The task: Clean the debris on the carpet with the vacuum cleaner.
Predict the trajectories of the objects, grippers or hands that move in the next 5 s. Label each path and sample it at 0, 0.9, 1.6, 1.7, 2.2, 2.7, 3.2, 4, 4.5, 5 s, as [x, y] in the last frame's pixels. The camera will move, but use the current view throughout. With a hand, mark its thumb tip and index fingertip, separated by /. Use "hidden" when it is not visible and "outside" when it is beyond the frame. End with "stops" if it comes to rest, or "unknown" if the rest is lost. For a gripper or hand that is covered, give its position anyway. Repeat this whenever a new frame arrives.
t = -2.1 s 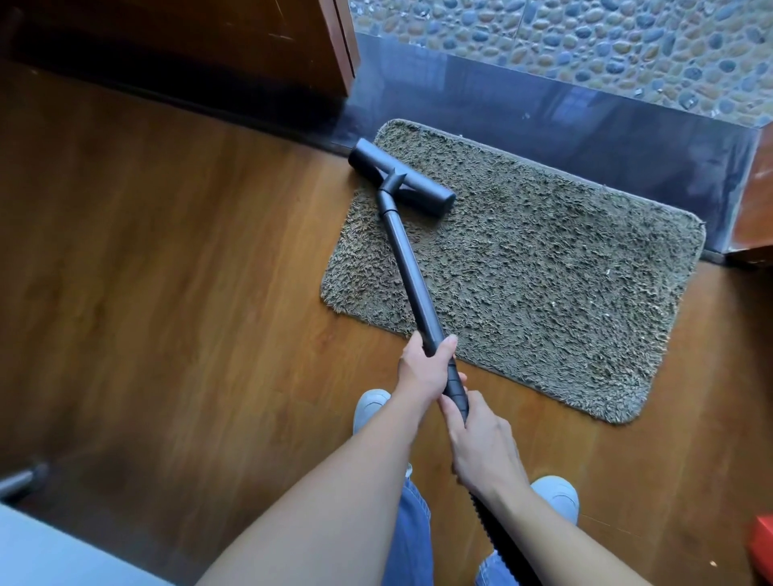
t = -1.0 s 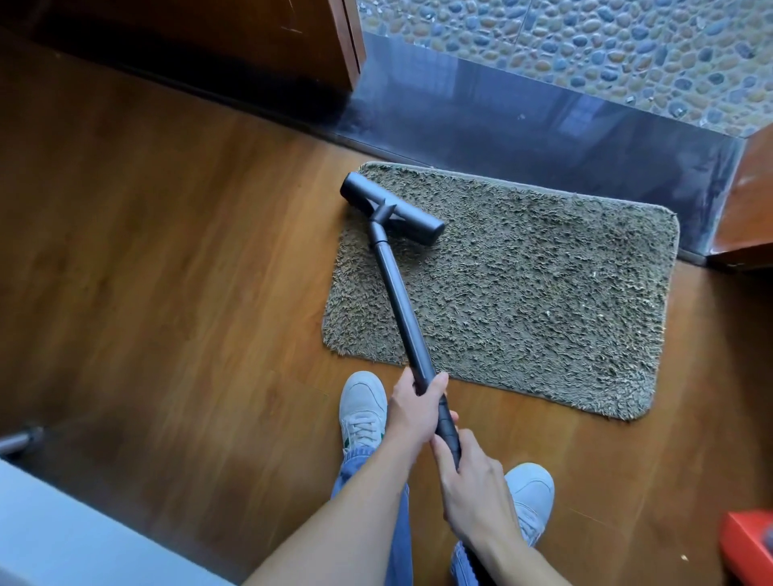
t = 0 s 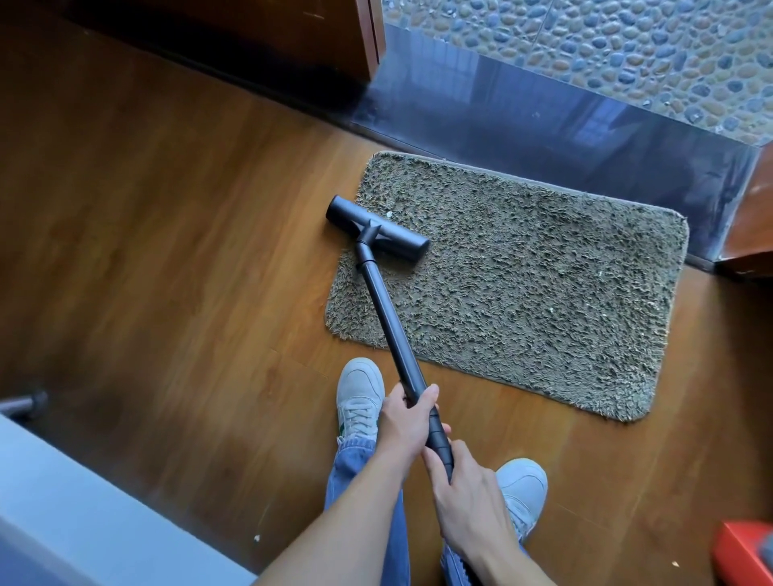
black vacuum wand with hose and floor nozzle: [395, 335] [402, 293] [403, 282] [398, 297] [386, 329] [445, 265] [366, 326] [399, 309] [418, 279] [371, 311]
left hand: [433, 390]/[429, 402] [430, 350]/[418, 362] [429, 339]/[418, 349] [426, 355]/[415, 365] [420, 393]/[408, 408] [466, 321]/[449, 328] [396, 397]/[387, 404] [427, 373]/[411, 382] [444, 341]/[427, 350] [405, 377]/[392, 388]
right hand: [428, 446]/[435, 461] [417, 396]/[419, 417] [416, 383]/[415, 403] [413, 397]/[414, 422] [406, 446]/[411, 464] [441, 363]/[432, 398] [375, 449]/[376, 459] [408, 419]/[404, 450] [423, 390]/[420, 420] [387, 426]/[381, 448]

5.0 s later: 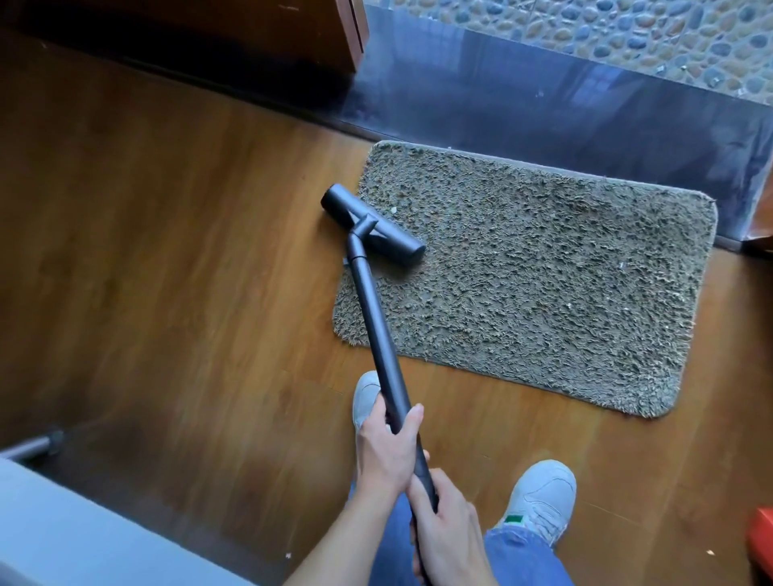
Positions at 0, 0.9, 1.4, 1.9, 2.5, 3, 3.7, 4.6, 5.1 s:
black vacuum wand with hose and floor nozzle: [380, 342] [427, 326] [427, 338] [422, 367] [481, 353] [407, 342] [385, 346] [508, 338] [610, 370]
left hand: [422, 409]/[410, 421] [464, 397]/[444, 407] [464, 412]/[443, 421] [460, 442]/[443, 455] [514, 427]/[492, 427] [441, 408]/[424, 422] [424, 412]/[408, 427] [533, 417]/[512, 417] [588, 443]/[565, 442]
right hand: [410, 473]/[407, 496] [447, 463]/[444, 497] [445, 474]/[437, 509] outside [490, 493]/[486, 533] [430, 470]/[426, 507] [405, 474]/[404, 495] [504, 476]/[499, 517] [562, 488]/[541, 515]

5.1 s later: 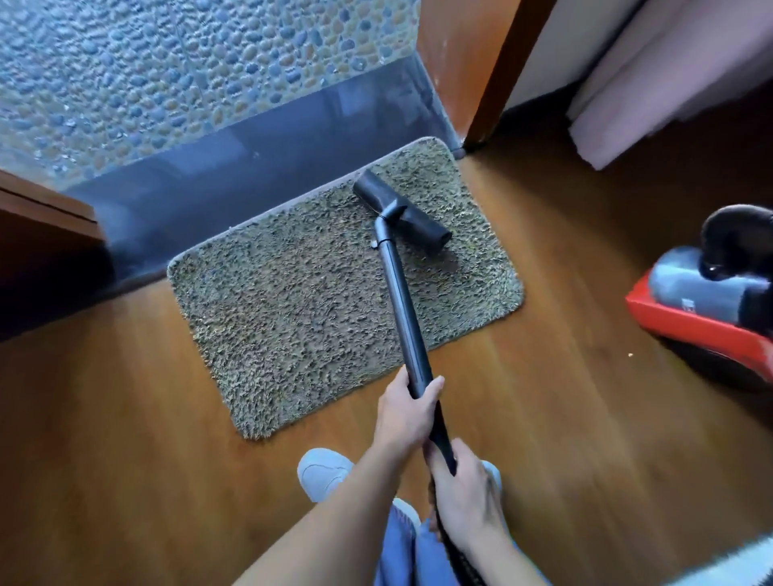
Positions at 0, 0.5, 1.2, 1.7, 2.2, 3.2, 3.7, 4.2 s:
black vacuum wand with hose and floor nozzle: [407, 320] [421, 329] [449, 357] [427, 387] [422, 401] [381, 370] [354, 324] [345, 337]
left hand: [441, 380]/[427, 393] [450, 384]/[437, 393] [477, 426]/[460, 431] [458, 464]/[440, 472] [460, 472]/[445, 485] [421, 434]/[410, 438] [390, 374]/[381, 377] [383, 392]/[372, 392]
right hand: [429, 436]/[434, 469] [440, 431]/[436, 452] [467, 480]/[459, 499] [447, 524]/[441, 543] [456, 537]/[454, 562] [403, 500]/[416, 492] [369, 432]/[386, 447] [364, 449]/[378, 466]

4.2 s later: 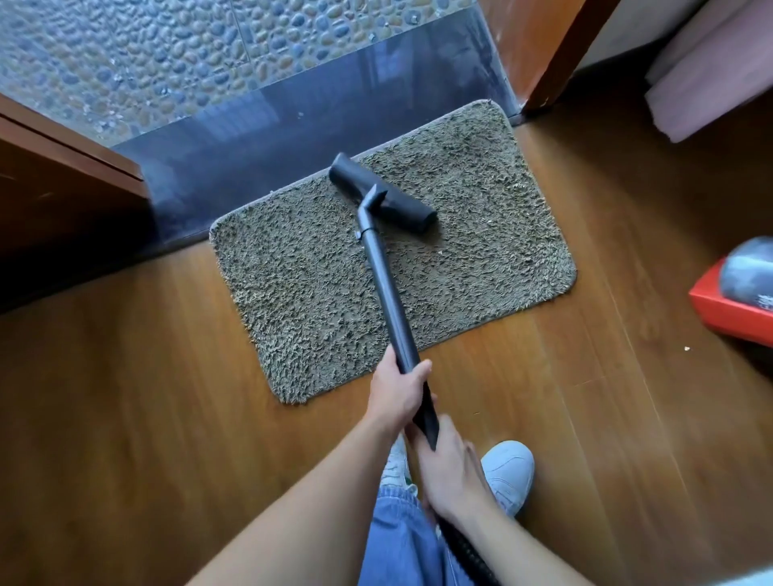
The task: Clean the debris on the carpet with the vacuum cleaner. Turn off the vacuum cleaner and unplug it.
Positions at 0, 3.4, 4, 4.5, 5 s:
black vacuum wand with hose and floor nozzle: [391, 306] [467, 341] [388, 384] [470, 339] [595, 345]
left hand: [428, 365]/[416, 363] [481, 408]/[465, 413] [401, 478]/[385, 483] [491, 394]/[475, 374] [600, 411]/[603, 341]

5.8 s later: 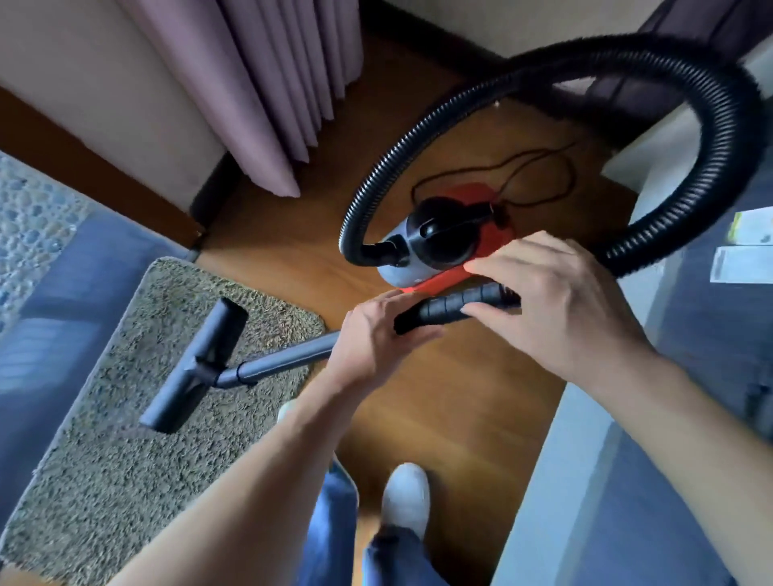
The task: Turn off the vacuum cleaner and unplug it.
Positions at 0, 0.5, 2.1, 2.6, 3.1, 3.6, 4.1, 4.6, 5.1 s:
black vacuum wand with hose and floor nozzle: [332, 346] [367, 249] [437, 119] [430, 113] [397, 130] [403, 131] [421, 127] [488, 75] [500, 36]
red vacuum cleaner body: [449, 239] [449, 239] [449, 239] [449, 239] [449, 239] [437, 221] [442, 219] [491, 203] [509, 157]
left hand: [445, 326]/[436, 297] [460, 210]/[449, 190] [477, 97]/[472, 74] [468, 91]/[462, 74] [438, 70]/[428, 71] [441, 82]/[436, 73] [445, 75]/[443, 72] [512, 19]/[515, 6] outside
right hand: [470, 303]/[481, 267] [523, 242]/[536, 216] unknown

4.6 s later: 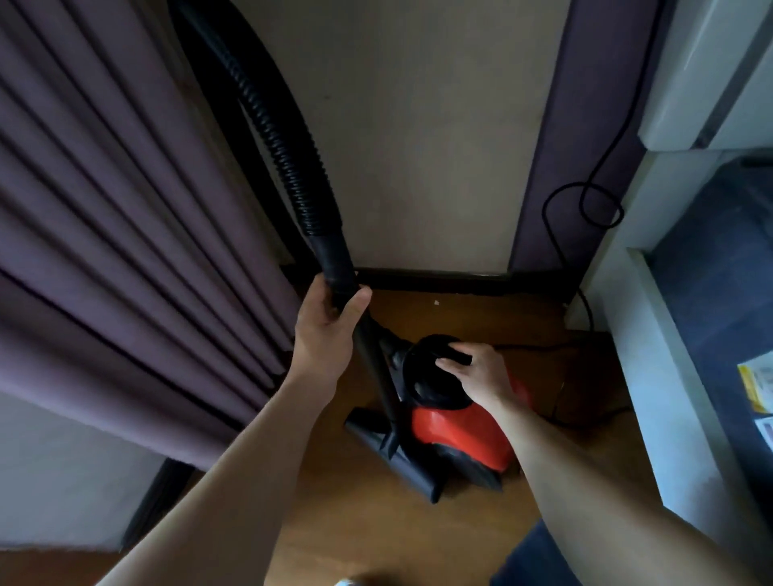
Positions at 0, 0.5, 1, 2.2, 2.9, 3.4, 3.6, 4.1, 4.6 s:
black vacuum wand with hose and floor nozzle: [364, 338] [380, 287] [399, 258] [456, 71] [432, 94] [398, 110] [404, 141] [371, 230] [380, 259]
red vacuum cleaner body: [459, 413] [447, 348] [459, 333] hidden hidden hidden [466, 191] [466, 191] [432, 290]
black power plug with cord: hidden hidden hidden outside outside outside outside [503, 206] [456, 280]
left hand: [366, 289]/[362, 281] [400, 235]/[394, 226] [417, 213]/[410, 211] outside [446, 50]/[452, 16] [403, 61]/[405, 17] [418, 65]/[413, 81] [387, 179]/[382, 180] [390, 213]/[389, 206]
right hand: [437, 364]/[448, 351] [448, 309]/[454, 304] [451, 305]/[460, 295] outside outside outside outside [496, 210]/[492, 222] [457, 278]/[452, 286]

